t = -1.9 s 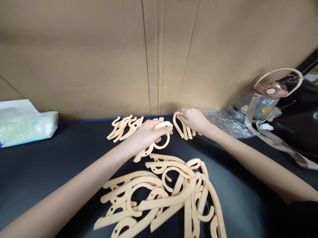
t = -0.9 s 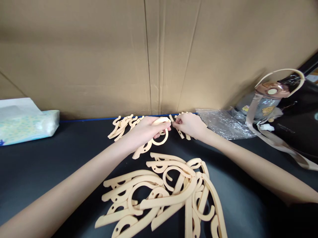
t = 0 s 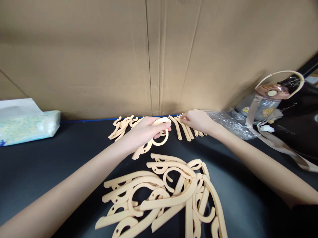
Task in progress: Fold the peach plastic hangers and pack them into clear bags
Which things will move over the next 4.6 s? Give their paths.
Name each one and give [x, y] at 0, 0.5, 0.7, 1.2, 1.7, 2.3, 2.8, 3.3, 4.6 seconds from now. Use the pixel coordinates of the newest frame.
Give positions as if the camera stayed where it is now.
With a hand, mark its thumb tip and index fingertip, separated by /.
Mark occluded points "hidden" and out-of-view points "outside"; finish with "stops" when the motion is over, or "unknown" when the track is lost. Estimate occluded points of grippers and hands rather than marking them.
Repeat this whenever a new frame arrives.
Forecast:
peach plastic folding hanger: [155, 134] [155, 134] [155, 133] [155, 134] [153, 131] [150, 127] [158, 131] [161, 124] [194, 117]
peach plastic hanger arm: [193, 126] [199, 124] [200, 124] [198, 126] [198, 124] [192, 126] hidden hidden hidden
left hand: [172, 123]/[169, 132] [172, 123]/[170, 132] [173, 124]/[170, 132] [173, 124]/[170, 132] [173, 121]/[167, 131] [169, 117]/[166, 125] [168, 118]/[165, 125] [172, 105]/[176, 111] [174, 121]/[173, 125]
right hand: [182, 120]/[182, 122] [195, 118]/[196, 120] [195, 119]/[194, 120] [191, 120]/[191, 121] [190, 118]/[197, 121] [175, 126]/[180, 114] [163, 118]/[169, 130] [166, 113]/[166, 122] [183, 109]/[181, 115]

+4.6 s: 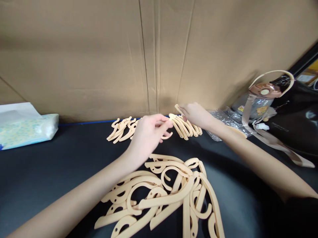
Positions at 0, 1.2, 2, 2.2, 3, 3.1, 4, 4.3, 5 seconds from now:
peach plastic folding hanger: [191, 117] [170, 125] [187, 117] [186, 120] hidden hidden hidden hidden hidden
peach plastic folding hanger: [173, 179] [173, 179] [173, 179] [173, 179] [173, 175] [173, 174] [181, 146] [192, 147] [225, 127]
peach plastic hanger end piece: hidden hidden [131, 120] [125, 125] hidden hidden hidden hidden hidden
left hand: [171, 122]/[171, 125] [166, 125]/[167, 129] [140, 115]/[136, 117] [136, 120]/[132, 118] [154, 165]/[151, 157] [154, 164]/[150, 156] [163, 115]/[166, 123] [165, 119]/[163, 130] [136, 117]/[131, 120]
right hand: [180, 110]/[179, 116] [172, 125]/[170, 124] [179, 110]/[182, 117] [178, 113]/[182, 119] [165, 164]/[175, 159] [167, 165]/[178, 161] [170, 119]/[172, 118] [178, 119]/[171, 119] [188, 95]/[189, 107]

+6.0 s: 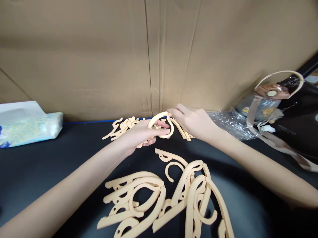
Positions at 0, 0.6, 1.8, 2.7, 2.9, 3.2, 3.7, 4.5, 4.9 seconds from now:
peach plastic folding hanger: [162, 124] [155, 126] [172, 109] [185, 124] [193, 126] [210, 127] [198, 127] [172, 120] [173, 121]
left hand: [172, 131]/[168, 128] [165, 130]/[166, 125] [159, 110]/[158, 123] [165, 120]/[166, 131] [166, 126]/[165, 135] [160, 118]/[160, 126] [158, 117]/[156, 122] [165, 120]/[159, 131] [165, 119]/[159, 129]
right hand: [177, 117]/[173, 114] [192, 104]/[191, 110] [176, 107]/[175, 108] [182, 119]/[177, 119] [184, 117]/[179, 118] [186, 104]/[182, 111] [189, 99]/[185, 100] [177, 118]/[176, 119] [178, 120]/[174, 120]

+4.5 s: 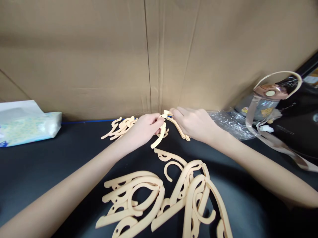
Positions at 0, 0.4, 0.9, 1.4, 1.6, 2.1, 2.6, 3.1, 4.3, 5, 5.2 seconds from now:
peach plastic folding hanger: [171, 120] [172, 121] [184, 122] hidden hidden hidden hidden hidden hidden hidden hidden
peach plastic folding hanger: [141, 192] [141, 192] [141, 192] [141, 192] [141, 192] [146, 191] [170, 126] [174, 124] [219, 127] [215, 114] [202, 107]
peach plastic hanger end piece: hidden hidden [130, 113] [123, 123] hidden hidden hidden hidden hidden hidden hidden
left hand: [164, 119]/[158, 130] [164, 119]/[158, 128] [140, 113]/[133, 119] [136, 117]/[129, 116] [143, 114]/[137, 117] [153, 115]/[147, 119] [157, 114]/[158, 109] [153, 107]/[158, 110] [155, 109]/[152, 118] [138, 108]/[134, 110] [154, 93]/[168, 111]
right hand: [176, 117]/[175, 118] [177, 119]/[173, 119] [176, 114]/[180, 119] [165, 138]/[174, 137] [162, 161]/[172, 156] [154, 172]/[147, 169] [173, 109]/[173, 108] [174, 109]/[175, 108] [188, 95]/[185, 103] [223, 74]/[212, 71] [226, 72]/[217, 66]

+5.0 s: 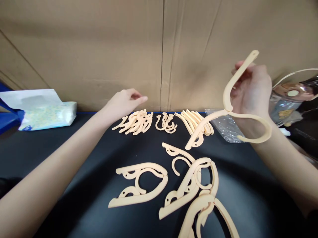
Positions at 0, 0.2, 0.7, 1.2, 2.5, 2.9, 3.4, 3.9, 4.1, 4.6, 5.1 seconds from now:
peach plastic folding hanger: [230, 111] [217, 103] [173, 109] [166, 116] [184, 99] [201, 121] [213, 131] [180, 105] [183, 108] [208, 106] [208, 119]
peach plastic hanger end piece: hidden hidden hidden hidden hidden hidden hidden hidden hidden [162, 103] [124, 119]
left hand: [149, 100]/[144, 102] [169, 85]/[180, 105] [181, 107]/[182, 113] [179, 119]/[174, 126] [170, 100]/[172, 107] [178, 111]/[176, 121] [175, 110]/[165, 111] [174, 107]/[177, 113] [178, 107]/[180, 118] [168, 105]/[164, 111] [136, 117]/[128, 112]
right hand: [243, 68]/[230, 64] [249, 65]/[238, 58] [198, 100]/[194, 99] [189, 111]/[186, 115] [191, 98]/[193, 104] [194, 109]/[186, 107] [202, 92]/[200, 96] [194, 103]/[190, 103] [192, 108]/[185, 109] [204, 100]/[203, 108] [204, 114]/[203, 116]

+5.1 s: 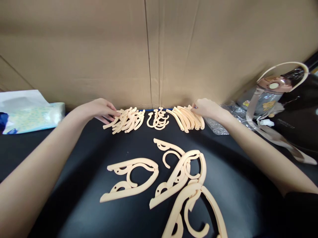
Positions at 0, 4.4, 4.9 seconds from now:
peach plastic folding hanger: [179, 161] [179, 161] [183, 150]
left hand: [126, 116]/[118, 111] [154, 174]/[153, 170] [171, 142]/[172, 144]
right hand: [194, 110]/[193, 112] [188, 165]/[180, 158] [183, 144]/[184, 142]

